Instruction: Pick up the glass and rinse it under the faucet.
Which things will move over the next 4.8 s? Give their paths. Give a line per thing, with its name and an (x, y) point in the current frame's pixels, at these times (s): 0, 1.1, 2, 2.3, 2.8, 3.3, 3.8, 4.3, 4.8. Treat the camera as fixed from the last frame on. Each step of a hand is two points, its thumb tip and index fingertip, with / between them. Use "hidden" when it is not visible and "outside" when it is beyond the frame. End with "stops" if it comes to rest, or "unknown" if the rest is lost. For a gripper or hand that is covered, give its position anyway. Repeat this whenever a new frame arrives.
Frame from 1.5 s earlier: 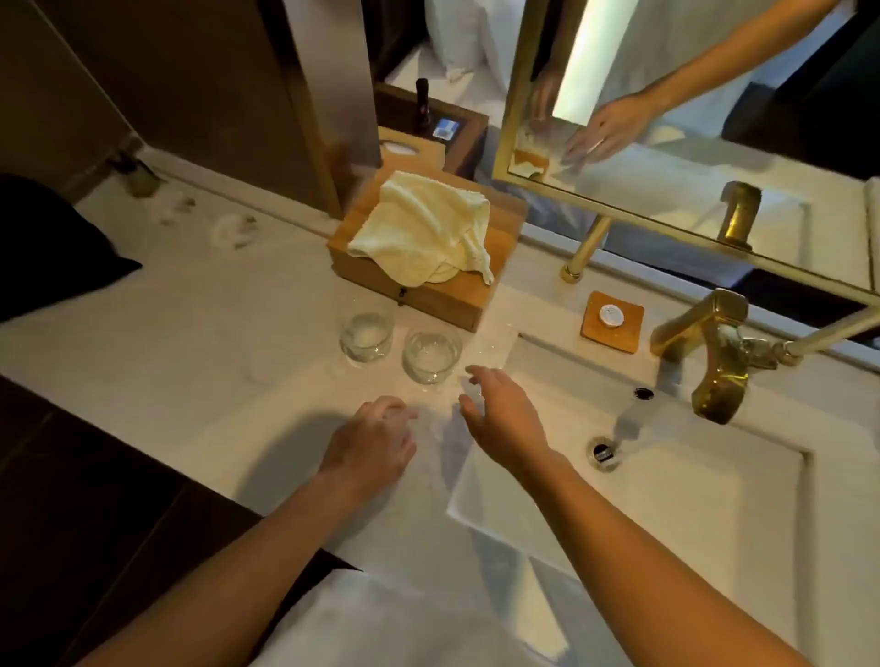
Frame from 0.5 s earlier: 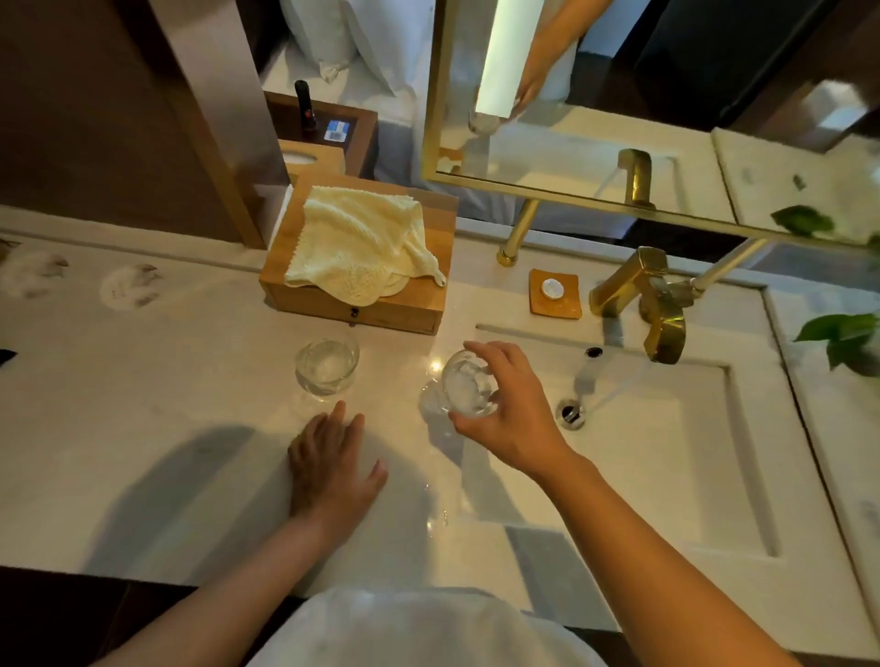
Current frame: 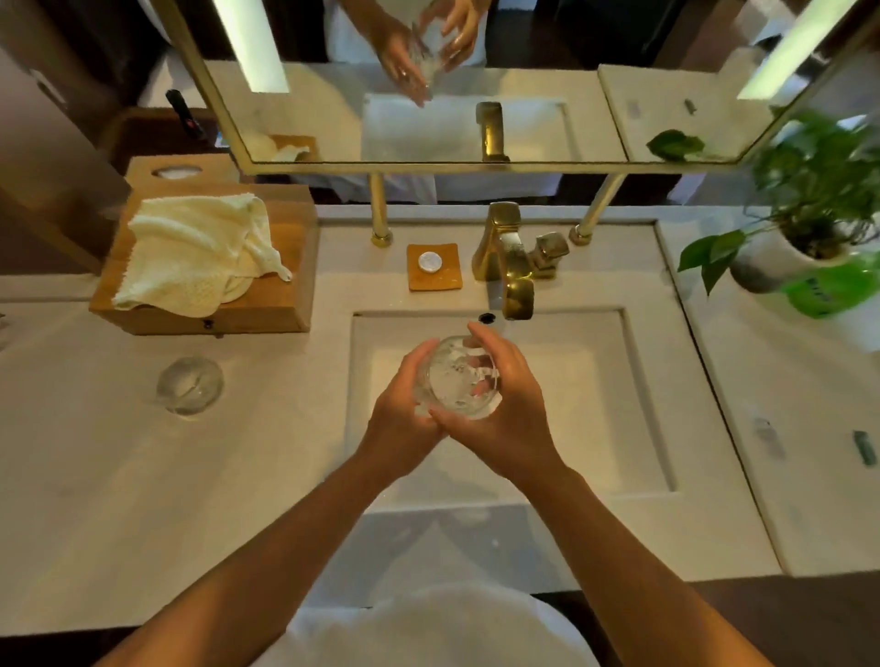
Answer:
clear drinking glass: (458, 378) (499, 358) (505, 366) (500, 346) (495, 347) (501, 354) (500, 360) (506, 355) (509, 356)
left hand: (469, 395)/(440, 353) (474, 394)/(500, 380) (511, 385)/(510, 370) (540, 332)/(507, 348) (506, 337)/(513, 357) (522, 358)/(509, 369) (523, 354)/(514, 370) (533, 360)/(528, 353) (537, 364)/(527, 360)
right hand: (426, 403)/(471, 326) (496, 390)/(496, 336) (504, 343)/(493, 363) (503, 321)/(493, 340) (501, 323)/(484, 341) (505, 334)/(489, 348) (503, 340)/(486, 351) (507, 322)/(492, 340) (510, 333)/(496, 345)

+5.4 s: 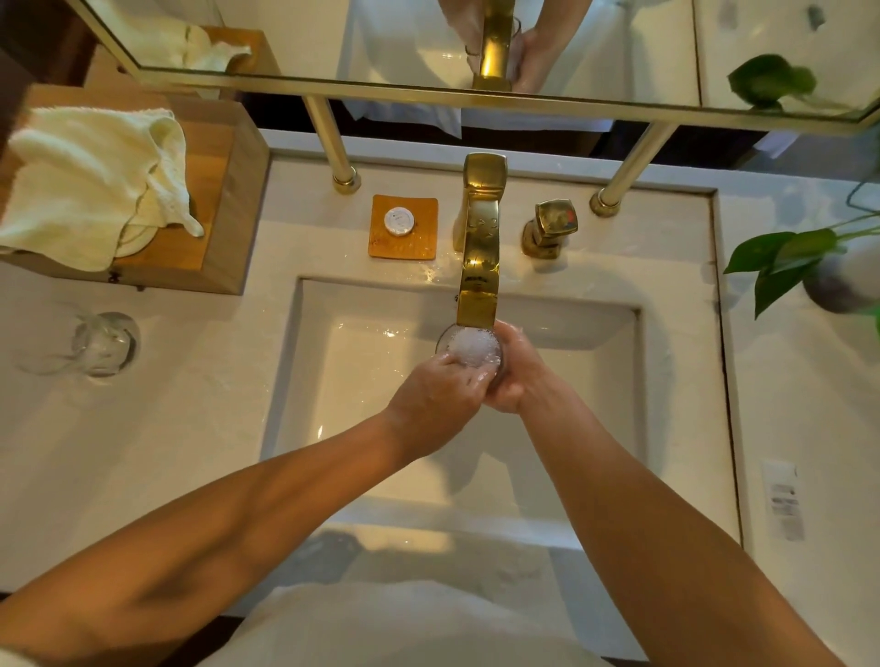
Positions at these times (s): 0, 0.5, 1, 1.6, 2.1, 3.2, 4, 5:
clear drinking glass: (472, 353) (469, 348) (516, 322) (462, 336) (467, 344) (466, 349) (471, 349) (466, 358)
left hand: (461, 379)/(481, 376) (455, 379)/(475, 361) (435, 397)/(466, 366) (491, 343)/(475, 364) (482, 337)/(464, 364) (486, 354)/(469, 371) (482, 330)/(476, 352) (456, 329)/(472, 334)
right hand: (478, 323)/(450, 345) (470, 308)/(453, 326) (506, 295)/(498, 304) (467, 306)/(449, 329) (475, 311)/(452, 332) (478, 319)/(453, 343) (479, 317)/(464, 334) (467, 316)/(457, 327)

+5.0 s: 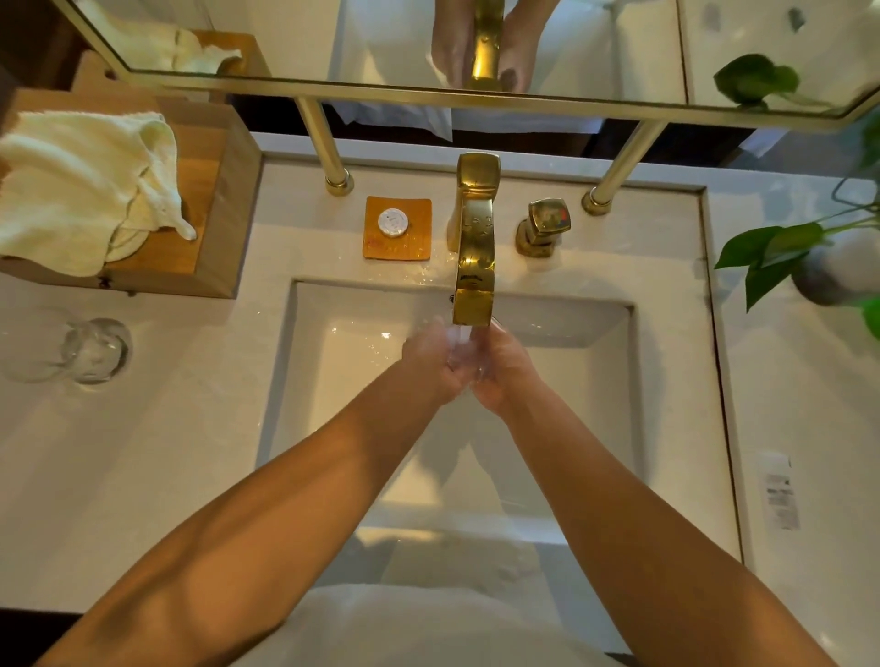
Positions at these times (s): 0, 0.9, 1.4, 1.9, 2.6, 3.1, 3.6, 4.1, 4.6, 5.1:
left hand: (451, 329)/(468, 333) (464, 339)/(472, 345) (493, 370)/(489, 375) (469, 373)/(453, 325) (485, 380)/(456, 335) (495, 396)/(469, 331) (503, 381)/(479, 360) (459, 310)/(494, 338) (500, 371)/(455, 314) (486, 379)/(459, 315)
right hand: (462, 315)/(453, 327) (450, 334)/(457, 323) (471, 321)/(453, 341) (485, 313)/(440, 326) (480, 331)/(444, 345) (461, 352)/(455, 354) (461, 343)/(451, 355) (460, 305)/(444, 334) (480, 310)/(435, 332) (473, 309)/(448, 322)

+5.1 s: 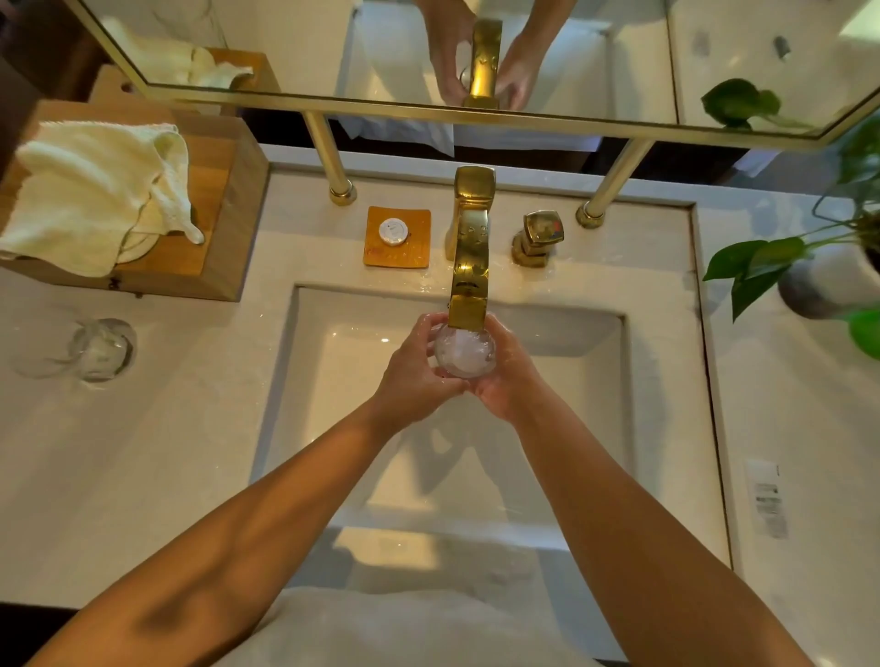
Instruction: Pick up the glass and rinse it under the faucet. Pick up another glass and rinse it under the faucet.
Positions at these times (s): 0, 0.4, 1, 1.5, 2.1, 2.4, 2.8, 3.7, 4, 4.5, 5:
clear drinking glass: (465, 352) (462, 355) (451, 401) (434, 390) (431, 416) (415, 420) (391, 425) (195, 396) (176, 369) (187, 366) (201, 363)
left hand: (480, 383)/(455, 321) (485, 378)/(458, 317) (450, 362)/(446, 365) (419, 375)/(461, 383) (417, 411)/(451, 404) (408, 378)/(470, 371) (378, 386)/(415, 391) (144, 384)/(184, 389) (117, 373)/(141, 386) (176, 448)/(147, 402) (175, 447)/(149, 398)
right hand: (469, 315)/(444, 327) (481, 323)/(451, 346) (447, 369)/(443, 373) (439, 367)/(437, 365) (402, 393)/(406, 386) (383, 393)/(389, 375) (361, 447)/(347, 394) (171, 440)/(144, 372) (139, 443)/(113, 352) (148, 419)/(159, 319) (154, 412)/(174, 326)

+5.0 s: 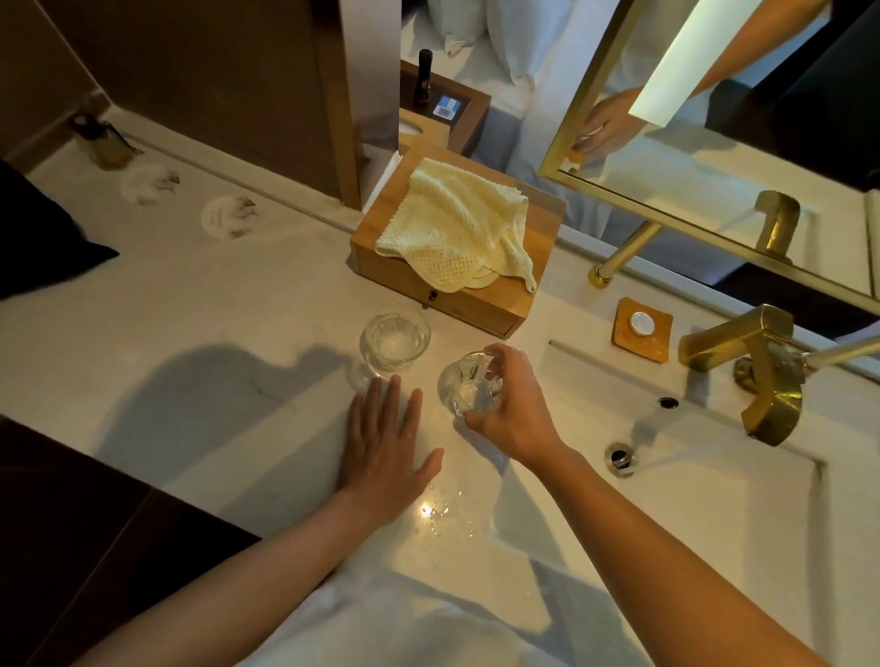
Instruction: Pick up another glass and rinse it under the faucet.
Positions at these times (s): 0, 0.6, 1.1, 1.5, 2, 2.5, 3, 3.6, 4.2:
clear drinking glass: (393, 341) (392, 337) (397, 328) (480, 352) (608, 431) (632, 469) (655, 452) (659, 438) (675, 449)
left hand: (437, 451)/(409, 397) (437, 452)/(412, 391) (438, 448)/(413, 391) (438, 447)/(411, 396) (492, 490)/(466, 457) (672, 496)/(670, 478) (723, 491)/(686, 463) (667, 451)/(692, 434) (733, 492)/(732, 489)
right hand: (452, 418)/(484, 350) (384, 352)/(384, 286) (368, 378)/(371, 302) (479, 421)/(478, 305) (649, 509)/(666, 412) (683, 540)/(719, 445) (677, 493)/(694, 454) (681, 472)/(701, 422) (719, 491)/(690, 436)

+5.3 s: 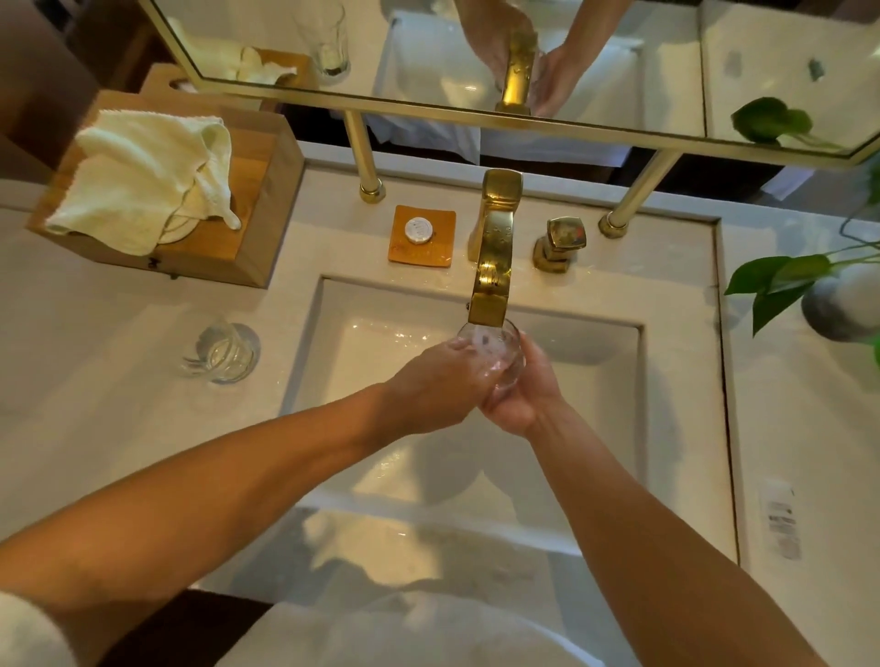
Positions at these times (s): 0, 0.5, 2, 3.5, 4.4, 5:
clear drinking glass: (491, 355) (478, 357) (473, 358) (475, 360) (492, 348) (480, 362)
left hand: (489, 370)/(507, 360) (484, 342)/(490, 349) (483, 389)/(492, 358) (486, 330)/(490, 348) (512, 364)/(490, 368) (508, 342)/(489, 356)
right hand: (503, 327)/(467, 339) (484, 326)/(471, 343) (478, 324)/(459, 339) (482, 316)/(467, 333) (509, 325)/(477, 336) (485, 321)/(465, 335)

